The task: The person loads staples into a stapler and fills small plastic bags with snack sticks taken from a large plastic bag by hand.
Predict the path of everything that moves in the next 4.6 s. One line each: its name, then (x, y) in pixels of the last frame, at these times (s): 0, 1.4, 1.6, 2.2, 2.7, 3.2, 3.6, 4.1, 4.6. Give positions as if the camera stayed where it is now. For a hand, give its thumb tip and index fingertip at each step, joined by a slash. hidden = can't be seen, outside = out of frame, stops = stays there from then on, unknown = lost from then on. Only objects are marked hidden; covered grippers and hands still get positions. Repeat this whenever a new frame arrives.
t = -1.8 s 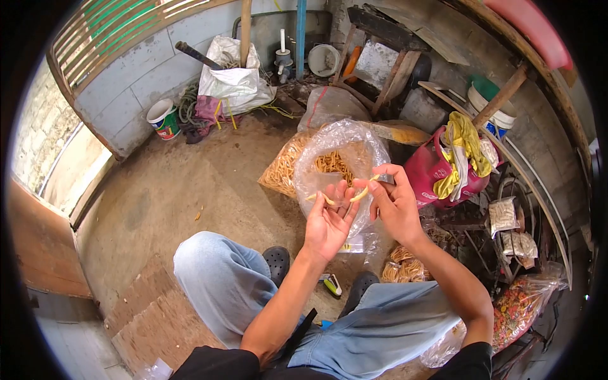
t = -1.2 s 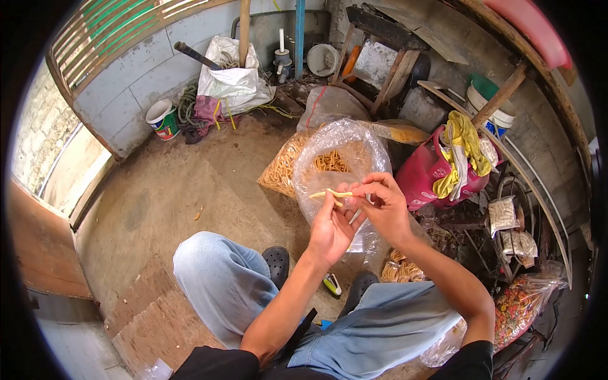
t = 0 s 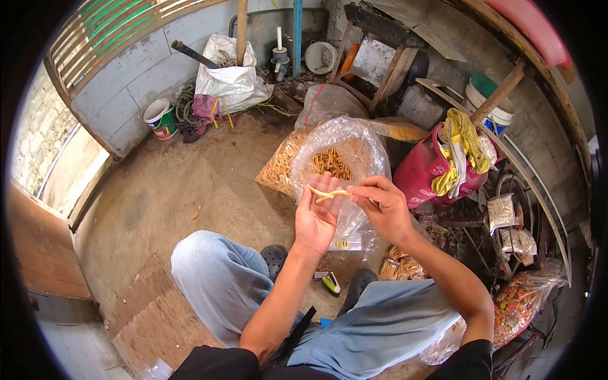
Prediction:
small clear plastic bag of snack sticks: (329, 194) (333, 187) (333, 187) (333, 192) (325, 198) (320, 204) (293, 199) (298, 197) (298, 194)
yellow snack stick: (334, 193) (333, 181) (331, 181) (330, 186) hidden hidden hidden hidden hidden
left hand: (303, 186)/(317, 176) (335, 197)/(336, 179) (334, 194)/(335, 186) (307, 189)/(325, 178) (301, 185)/(316, 181) (296, 186)/(313, 184) (270, 186)/(285, 181) (270, 180)/(290, 181) (286, 187)/(291, 184)
right hand: (355, 200)/(351, 188) (355, 190)/(353, 180) (354, 191)/(350, 183) (352, 197)/(349, 189) (342, 208)/(339, 198) (342, 212)/(337, 205) (351, 192)/(348, 190) (333, 196)/(331, 192) (335, 191)/(334, 188)

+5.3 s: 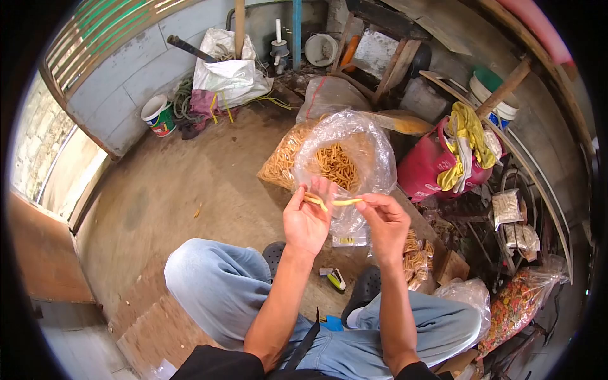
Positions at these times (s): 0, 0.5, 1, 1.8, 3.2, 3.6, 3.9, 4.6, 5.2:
small clear plastic bag of snack sticks: (317, 199) (324, 204) (318, 201) (318, 198) (293, 202) (295, 204) (295, 203) (305, 203) (317, 206)
pair of yellow snack sticks: hidden hidden hidden hidden hidden hidden hidden (357, 185) (347, 199)
left hand: (301, 188)/(304, 185) (309, 192)/(324, 186) (303, 190)/(314, 183) (296, 185)/(310, 183) (279, 190)/(284, 186) (277, 192)/(282, 191) (278, 191)/(283, 188) (285, 192)/(292, 191) (296, 198)/(303, 195)
right hand: (358, 206)/(364, 196) (333, 214)/(335, 204) (323, 213)/(325, 202) (335, 204)/(333, 191) (336, 200)/(336, 198) (338, 203)/(336, 198) (338, 200)/(337, 190) (352, 195)/(360, 171) (342, 207)/(355, 196)

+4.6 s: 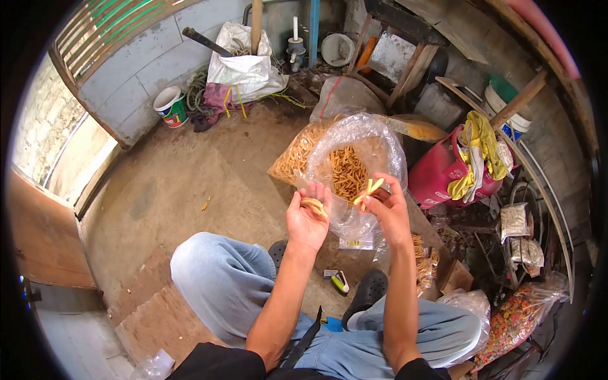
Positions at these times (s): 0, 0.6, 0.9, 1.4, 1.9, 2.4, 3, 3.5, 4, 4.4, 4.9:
small clear plastic bag of snack sticks: (315, 204) (327, 208) (327, 207) (328, 207) (329, 207) (327, 206) (326, 206) (326, 205) (329, 203) (326, 203) (306, 201)
pair of yellow snack sticks: (369, 190) (358, 203) (343, 202) (338, 208) hidden hidden hidden hidden hidden hidden hidden
left hand: (295, 192)/(303, 191) (306, 199)/(314, 196) (304, 199)/(313, 197) (304, 198)/(312, 196) (304, 196)/(314, 194) (301, 194)/(318, 188) (307, 196)/(325, 189) (307, 196)/(327, 191) (306, 190)/(326, 186) (305, 191)/(320, 186) (286, 191)/(300, 187)
right hand: (363, 200)/(373, 176) (352, 211)/(366, 201) (347, 211)/(352, 208) (353, 216)/(357, 204) (350, 219)/(354, 209) (348, 215)/(357, 204) (345, 219)/(356, 198) (343, 220)/(359, 194) (356, 212)/(367, 194) (358, 215)/(359, 196) (384, 194)/(386, 184)

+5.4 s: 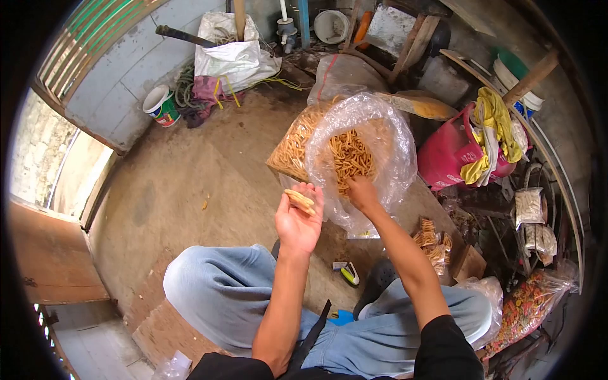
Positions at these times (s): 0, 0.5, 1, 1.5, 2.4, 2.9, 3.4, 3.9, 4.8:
small clear plastic bag of snack sticks: (300, 199) (304, 202) (304, 202) (316, 204) (321, 207) (323, 205) (323, 207) (319, 205) (306, 198)
yellow snack stick: hidden hidden hidden (374, 211) (334, 203) hidden hidden hidden hidden
left hand: (284, 193)/(297, 185) (286, 195)/(299, 188) (288, 195)/(300, 187) (295, 196)/(305, 188) (298, 198)/(316, 184) (305, 199)/(318, 185) (298, 194)/(314, 183) (297, 193)/(311, 183) (288, 194)/(304, 181)
right hand: (350, 189)/(349, 184) (353, 190)/(353, 187) (351, 186)/(351, 185) (398, 216)/(392, 209) (349, 213)/(354, 208) (343, 213)/(344, 206) (348, 215)/(348, 208) (353, 219)/(340, 207) (358, 191)/(356, 187)

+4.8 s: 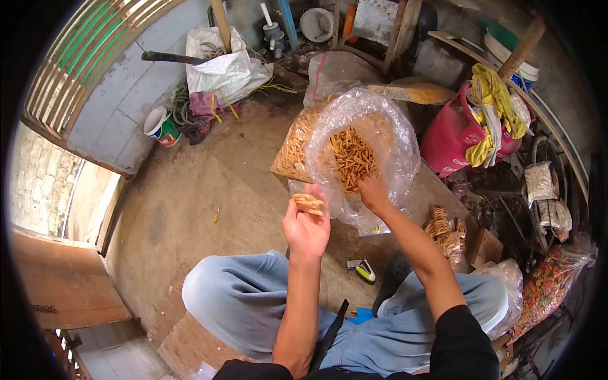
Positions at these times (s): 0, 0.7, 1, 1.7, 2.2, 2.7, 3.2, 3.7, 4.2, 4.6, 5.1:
small clear plastic bag of snack sticks: (309, 202) (303, 206) (306, 207) (319, 205) (329, 206) (340, 206) (335, 204) (330, 204) stops
yellow snack stick: hidden hidden hidden (370, 197) (350, 201) (342, 193) (338, 192) (323, 187) hidden hidden hidden
left hand: (291, 200)/(305, 186) (285, 202)/(298, 190) (287, 203)/(298, 192) (298, 199)/(310, 189) (303, 197)/(320, 180) (322, 202)/(330, 191) (328, 203)/(327, 189) (324, 203)/(321, 186) (314, 200)/(318, 184) stops
right hand: (364, 187)/(361, 184) (368, 182)/(368, 179) (368, 184)/(369, 180) (388, 194)/(390, 184) (364, 215)/(370, 208) (365, 206)/(369, 198) (363, 207)/(360, 200) (368, 212)/(347, 197) (375, 211)/(350, 203) (372, 216)/(350, 194) (369, 221)/(344, 198)

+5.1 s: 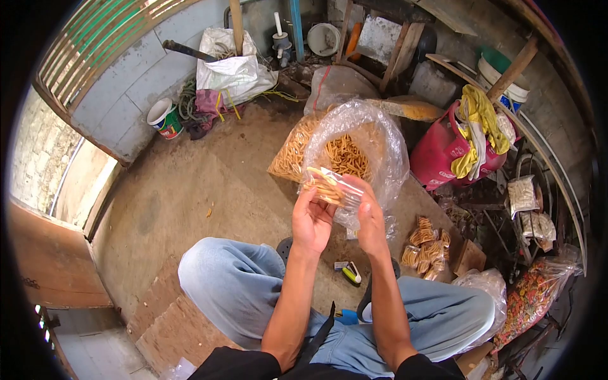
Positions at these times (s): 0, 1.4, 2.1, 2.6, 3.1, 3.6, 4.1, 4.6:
small clear plastic bag of snack sticks: (329, 188) (304, 205) (311, 202) (318, 202) (321, 202) (322, 201) (322, 203) (307, 205)
yellow snack stick: hidden hidden (370, 198) (355, 211) hidden hidden hidden hidden
left hand: (311, 188)/(320, 175) (291, 188)/(293, 188) (289, 193)/(298, 183) (292, 192)/(303, 182) (290, 192)/(308, 179) (303, 189)/(317, 180) (317, 193)/(322, 183) (295, 188)/(298, 183)
right hand: (365, 203)/(342, 186) (356, 184)/(356, 179) (391, 199)/(387, 194) (375, 217)/(372, 210) (345, 205)/(348, 198) (344, 203)/(344, 199) (342, 205)/(342, 201) (385, 179)/(381, 181)

